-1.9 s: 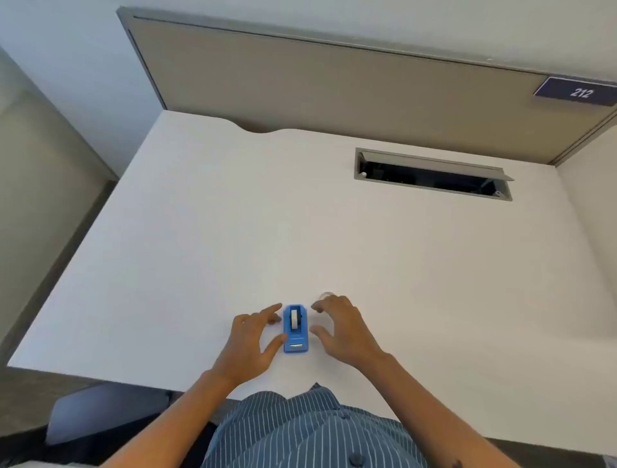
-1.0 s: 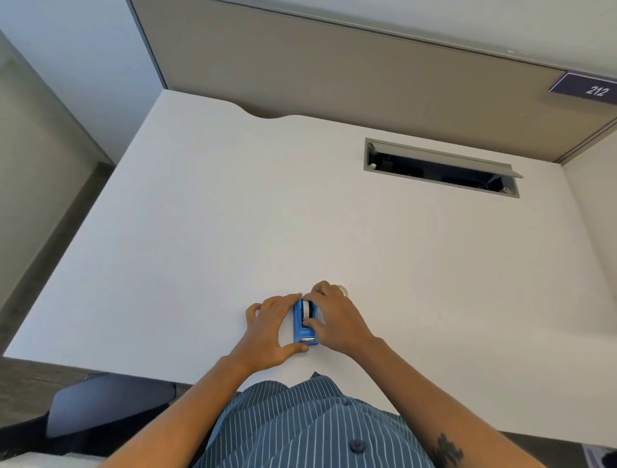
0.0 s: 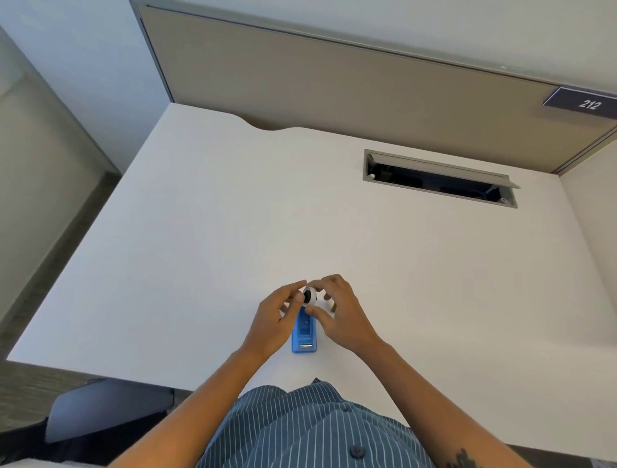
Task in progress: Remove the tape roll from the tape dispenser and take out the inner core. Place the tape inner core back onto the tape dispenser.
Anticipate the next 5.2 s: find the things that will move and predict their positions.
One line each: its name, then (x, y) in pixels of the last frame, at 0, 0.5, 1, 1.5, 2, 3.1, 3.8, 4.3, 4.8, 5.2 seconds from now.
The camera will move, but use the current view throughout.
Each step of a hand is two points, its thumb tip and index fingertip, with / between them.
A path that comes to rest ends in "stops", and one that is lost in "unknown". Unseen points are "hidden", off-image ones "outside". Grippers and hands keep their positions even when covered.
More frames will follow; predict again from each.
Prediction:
white tape roll: (308, 296) (326, 292) (337, 292) (342, 291) (337, 288) (317, 272) stops
black inner core: (307, 297) (326, 293) (337, 293) (342, 292) (344, 291) (359, 290) (366, 286) (376, 290) (376, 287) (363, 283)
clear tape roll: (328, 302) (328, 302) (328, 302) (328, 302) (328, 302) (328, 302) (328, 302) (340, 302) (350, 287) (356, 287)
left hand: (299, 296)/(307, 282) (319, 291)/(319, 282) (331, 291)/(331, 284) (334, 291)/(336, 283) (337, 287)/(340, 278) (314, 267)/(312, 262) (329, 269)/(324, 256) (341, 320)/(348, 291) (350, 298)/(350, 277) (352, 288)/(350, 270)
right hand: (309, 307)/(308, 287) (326, 294)/(324, 281) (338, 295)/(334, 284) (340, 293)/(344, 281) (347, 286)/(346, 284) (346, 291)/(347, 291) (359, 291)/(361, 280) (367, 294)/(375, 287) (370, 295)/(374, 279) (366, 289)/(364, 278)

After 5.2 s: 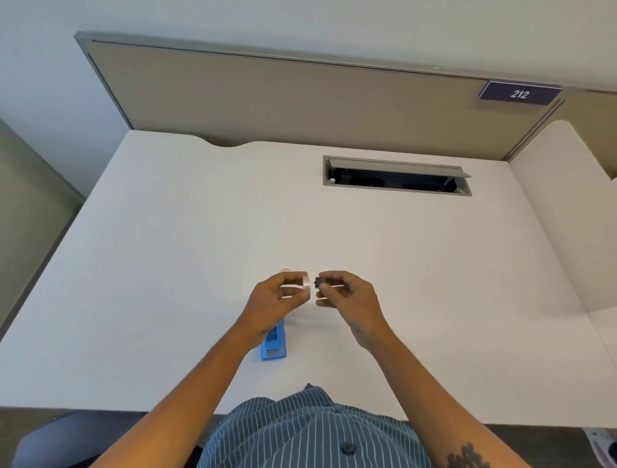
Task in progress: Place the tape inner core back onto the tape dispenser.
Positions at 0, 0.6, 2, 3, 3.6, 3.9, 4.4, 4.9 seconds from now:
black inner core: (320, 282) (321, 292) (323, 303) (283, 303) (266, 309) (267, 315) (268, 321) (269, 322)
clear tape roll: (307, 286) (313, 293) (318, 303) (287, 302) (271, 309) (273, 315) (274, 320) (274, 321)
left hand: (308, 287)/(305, 271) (315, 296)/(311, 278) (317, 307)/(315, 289) (279, 310)/(282, 294) (260, 315)/(261, 301) (264, 318)/(261, 310) (264, 322)/(264, 312) (264, 325)/(264, 313)
right hand: (323, 287)/(320, 277) (322, 298)/(321, 284) (324, 308)/(323, 296) (292, 302)/(289, 297) (276, 308)/(273, 305) (277, 315)/(274, 311) (278, 321)/(277, 315) (277, 324)/(277, 316)

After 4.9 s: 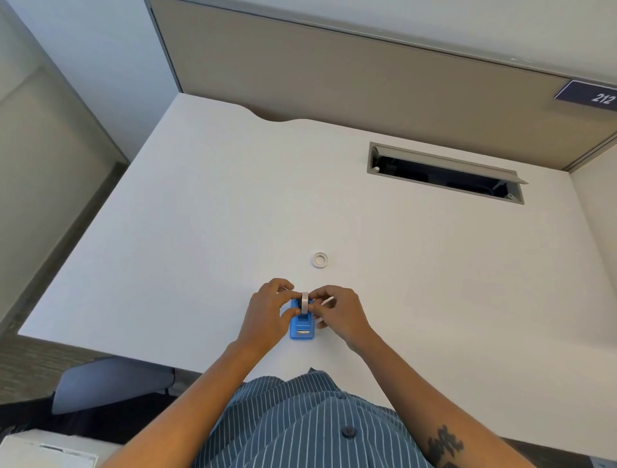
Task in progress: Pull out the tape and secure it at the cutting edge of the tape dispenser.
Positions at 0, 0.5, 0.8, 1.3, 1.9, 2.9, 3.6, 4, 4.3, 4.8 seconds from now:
left hand: (297, 305)/(297, 293) (298, 304)/(297, 290) (299, 309)/(300, 293) (294, 308)/(301, 293) (292, 306)/(299, 293) (303, 313)/(301, 290) stops
right hand: (309, 306)/(311, 298) (310, 304)/(308, 290) (311, 308)/(309, 294) (314, 309)/(308, 299) (310, 320)/(304, 298) (307, 312)/(303, 295) (307, 309)/(301, 296) (312, 302)/(306, 299) stops

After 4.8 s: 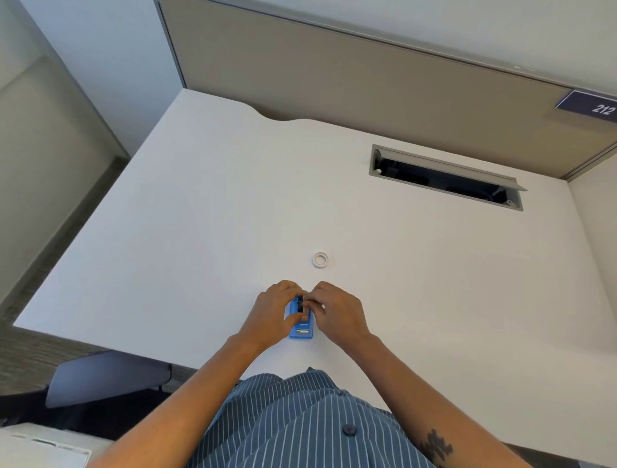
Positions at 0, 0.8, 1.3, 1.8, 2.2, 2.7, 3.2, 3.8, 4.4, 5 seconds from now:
left hand: (306, 312)/(305, 295) (307, 316)/(305, 295) (307, 315)/(306, 295) (307, 335)/(302, 290) (302, 335)/(297, 288) (304, 331)/(297, 287) (307, 326)/(298, 283) stops
right hand: (311, 300)/(306, 301) (314, 305)/(311, 302) (313, 308)/(309, 306) (310, 315)/(310, 314) (311, 317)/(309, 318) (319, 331)/(314, 325) (318, 331)/(316, 329) (319, 344)/(313, 337) (322, 349)/(311, 336) (313, 347)/(310, 341)

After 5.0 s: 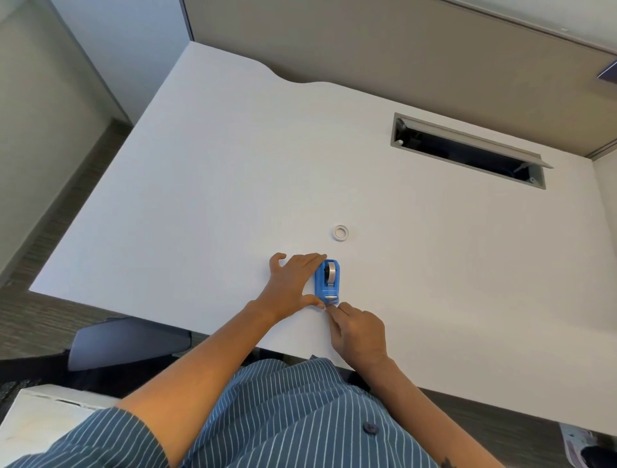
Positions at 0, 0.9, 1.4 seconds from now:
right hand: (333, 319)/(331, 313) (334, 300)/(342, 313) (329, 302)/(343, 311)

